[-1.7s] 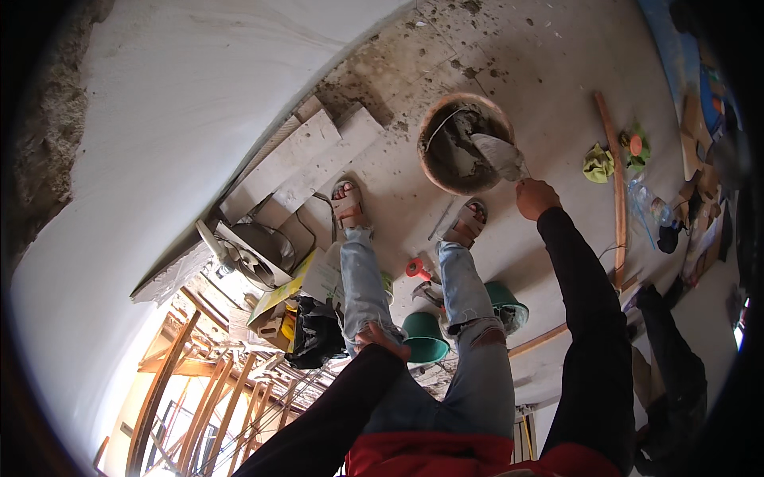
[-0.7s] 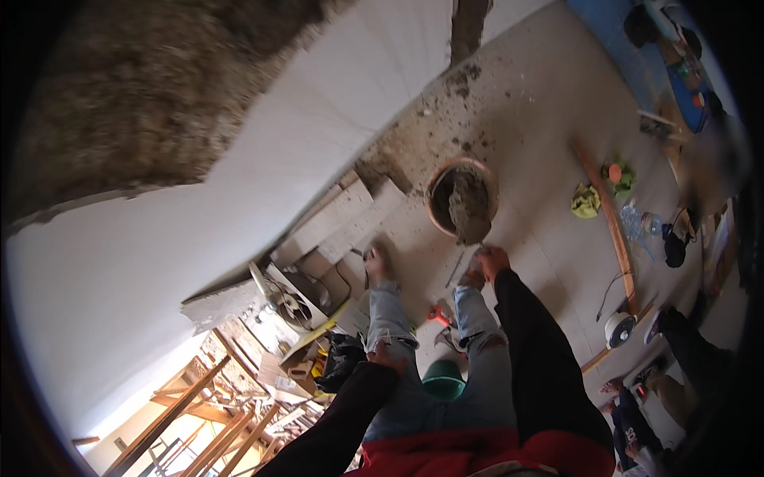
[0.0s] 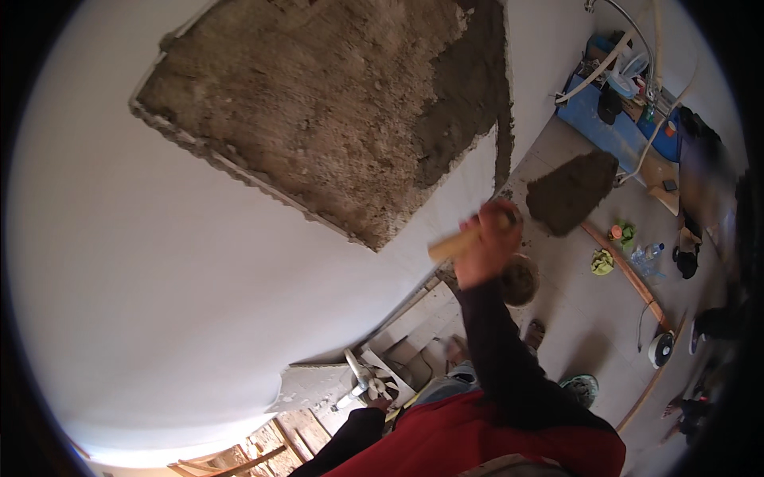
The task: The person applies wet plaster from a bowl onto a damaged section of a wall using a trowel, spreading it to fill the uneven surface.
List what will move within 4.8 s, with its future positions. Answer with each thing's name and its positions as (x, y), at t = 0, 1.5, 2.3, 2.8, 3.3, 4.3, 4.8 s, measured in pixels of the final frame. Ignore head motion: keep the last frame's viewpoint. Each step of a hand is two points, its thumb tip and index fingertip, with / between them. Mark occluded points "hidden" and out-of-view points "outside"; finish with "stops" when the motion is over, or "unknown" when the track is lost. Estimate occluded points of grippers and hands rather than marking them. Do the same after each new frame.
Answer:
wooden-handled metal trowel: (566, 197) (512, 290) (510, 288) (514, 283) (521, 263) (477, 301) (503, 266)
left hand: (393, 409)/(392, 403) (500, 406)/(478, 409) (505, 410)/(474, 410) (502, 408)/(473, 406) (437, 395)/(429, 396) (418, 404)/(414, 406) (479, 401)/(455, 396)
right hand: (485, 208)/(499, 205) (527, 302)/(530, 302) (515, 299)/(520, 306) (524, 303)/(525, 309) (514, 303)/(515, 300) (480, 327)/(485, 322) (505, 284)/(507, 286)

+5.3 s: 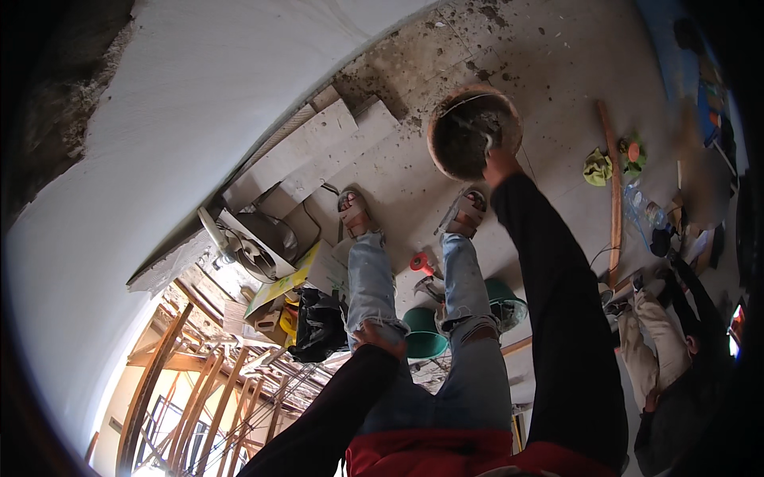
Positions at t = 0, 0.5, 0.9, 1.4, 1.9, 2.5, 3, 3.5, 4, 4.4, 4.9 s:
wooden-handled metal trowel: (486, 134) (483, 103) (490, 117) (475, 134) (478, 143) (468, 141) (501, 196) hidden (266, 272) (492, 156) (495, 174)
left hand: (402, 345)/(364, 323) (406, 346)/(372, 328) (409, 347)/(371, 328) (403, 348)/(370, 330) (399, 348)/(367, 329) (386, 344)/(352, 320) (329, 320)/(307, 295) (246, 342)/(244, 335) (282, 334)/(279, 331) (368, 324)/(350, 307) (478, 107)/(474, 115)
right hand: (489, 165)/(493, 160) (503, 133)/(507, 132) (512, 154)/(516, 152) (483, 168)/(484, 182) (473, 164)/(479, 171) (469, 184)/(472, 186) (461, 278)/(459, 273) unknown

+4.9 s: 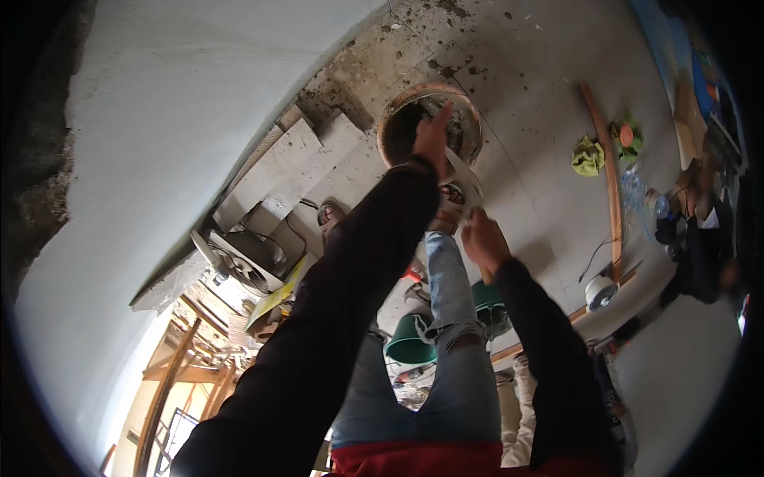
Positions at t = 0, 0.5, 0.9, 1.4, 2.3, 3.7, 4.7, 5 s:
orange plaster bucket: (430, 131) (428, 135) (436, 139) (306, 462) hidden outside outside outside
wooden-handled metal trowel: (466, 179) (524, 246) (528, 221) (392, 421) outside outside outside outside
left hand: (435, 111)/(437, 119) (395, 180)/(392, 173) (411, 172)/(415, 172) (282, 463)/(288, 471) unknown
right hand: (463, 226)/(468, 217) (513, 292)/(515, 291) (539, 276)/(544, 275) (439, 444)/(466, 425) outside outside outside outside

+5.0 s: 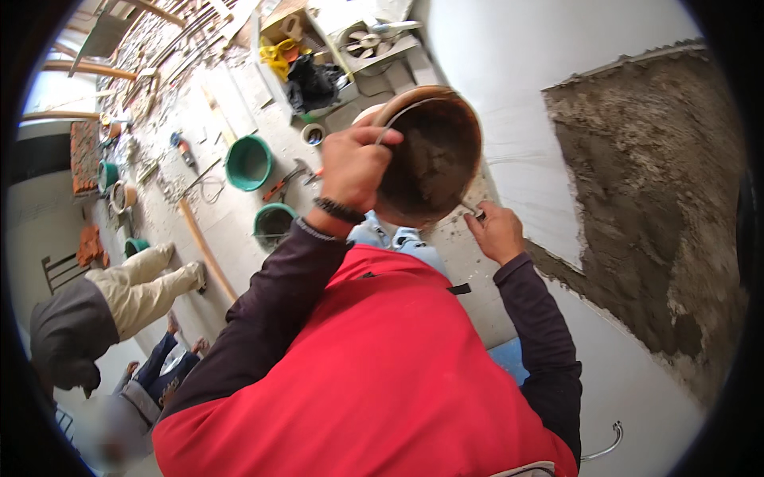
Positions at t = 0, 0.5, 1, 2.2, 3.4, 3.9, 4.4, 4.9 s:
orange plaster bucket: (424, 155) (372, 170) (335, 188) (340, 175) (467, 169) (451, 175) (465, 168) (464, 165)
wooden-handled metal trowel: (434, 176) (520, 167) (580, 154) (579, 151) (482, 195) (452, 203) (492, 174) (476, 184)
left hand: (383, 155)/(397, 136) (334, 183)/(340, 166) (295, 223)/(291, 204) (295, 208)/(292, 190) (437, 167)/(455, 159) (408, 164)/(431, 153) (427, 156)/(448, 148) (422, 150)/(445, 140)
right hand: (472, 216)/(483, 216) (561, 216)/(564, 220) (604, 190)/(606, 192) (585, 189)/(593, 187) (502, 212)/(508, 211) (473, 248)/(481, 241) (503, 208)/(505, 198) (484, 222)/(486, 223)

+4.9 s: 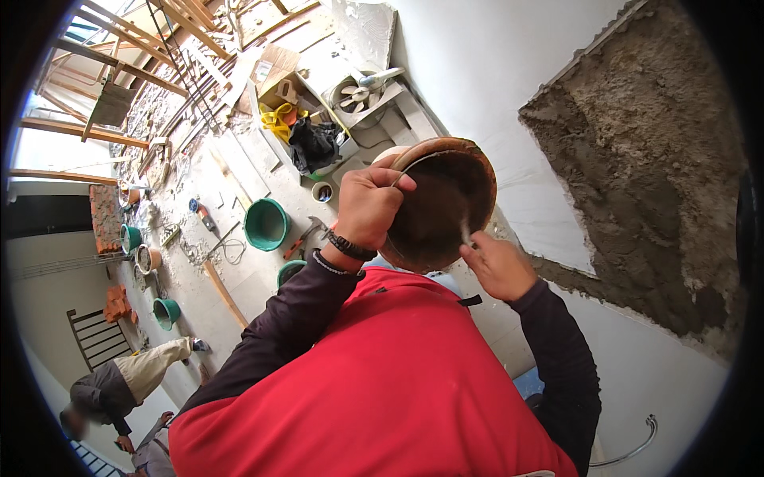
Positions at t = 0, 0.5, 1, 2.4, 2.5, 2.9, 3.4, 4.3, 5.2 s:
orange plaster bucket: (436, 204) (446, 189) (420, 188) (427, 206) (413, 208) (369, 220) (416, 219) (435, 204) (371, 216)
wooden-handled metal trowel: (458, 217) (453, 214) (463, 216) (456, 219) (476, 223) (623, 154) (484, 209) (459, 206) (538, 135)
left hand: (397, 198)/(415, 185) (410, 185)/(431, 173) (384, 186)/(403, 171) (379, 213)/(388, 194) (369, 219)/(375, 201) (341, 236)/(344, 219) (389, 224)/(400, 209) (390, 212)/(401, 193) (345, 228)/(352, 213)
right hand: (472, 250)/(475, 251) (466, 237)/(469, 238) (457, 250)/(462, 240) (505, 258)/(516, 257) (534, 262)/(544, 261) (644, 175)/(650, 183) (538, 231)/(545, 222) (510, 249)/(519, 244) (591, 195)/(597, 184)

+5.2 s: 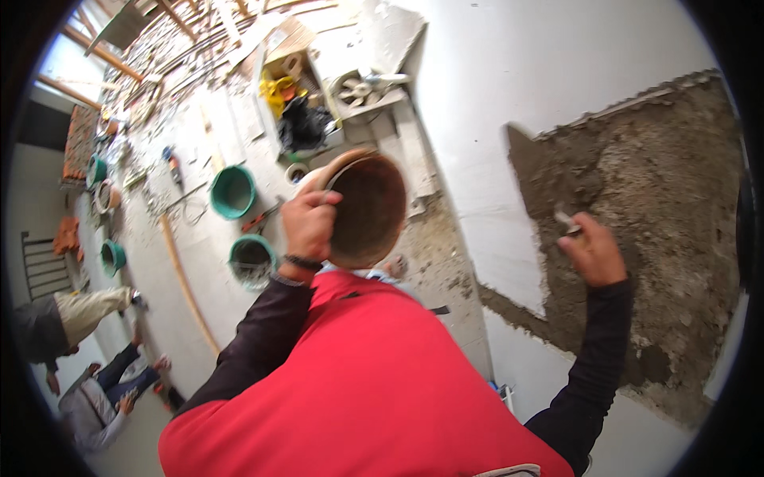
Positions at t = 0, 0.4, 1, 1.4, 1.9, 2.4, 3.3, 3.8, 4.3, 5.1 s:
orange plaster bucket: (356, 209) (424, 213) (413, 204) (335, 201) (262, 253) (262, 276) (276, 230) (307, 215) (336, 216) (302, 233)
wooden-handled metal trowel: (534, 176) (449, 241) (418, 218) (499, 196) (549, 194) (536, 159) (603, 207) (639, 242) (535, 195) (599, 220)
left hand: (327, 214)/(337, 201) (392, 209)/(410, 198) (368, 196)/(385, 182) (294, 215)/(296, 201) (236, 273)/(235, 265) (238, 294)/(246, 296) (248, 240)/(250, 238) (275, 228)/(275, 221) (298, 227)/(299, 217) (271, 248)/(269, 239)
right hand: (568, 241)/(575, 233) (471, 258)/(475, 256) (449, 262)/(456, 258) (534, 246)/(539, 251) (567, 212)/(570, 213) (553, 191)/(561, 197) (617, 263)/(624, 260) (633, 282)/(631, 286) (546, 221)/(552, 223) (598, 259)/(607, 259)

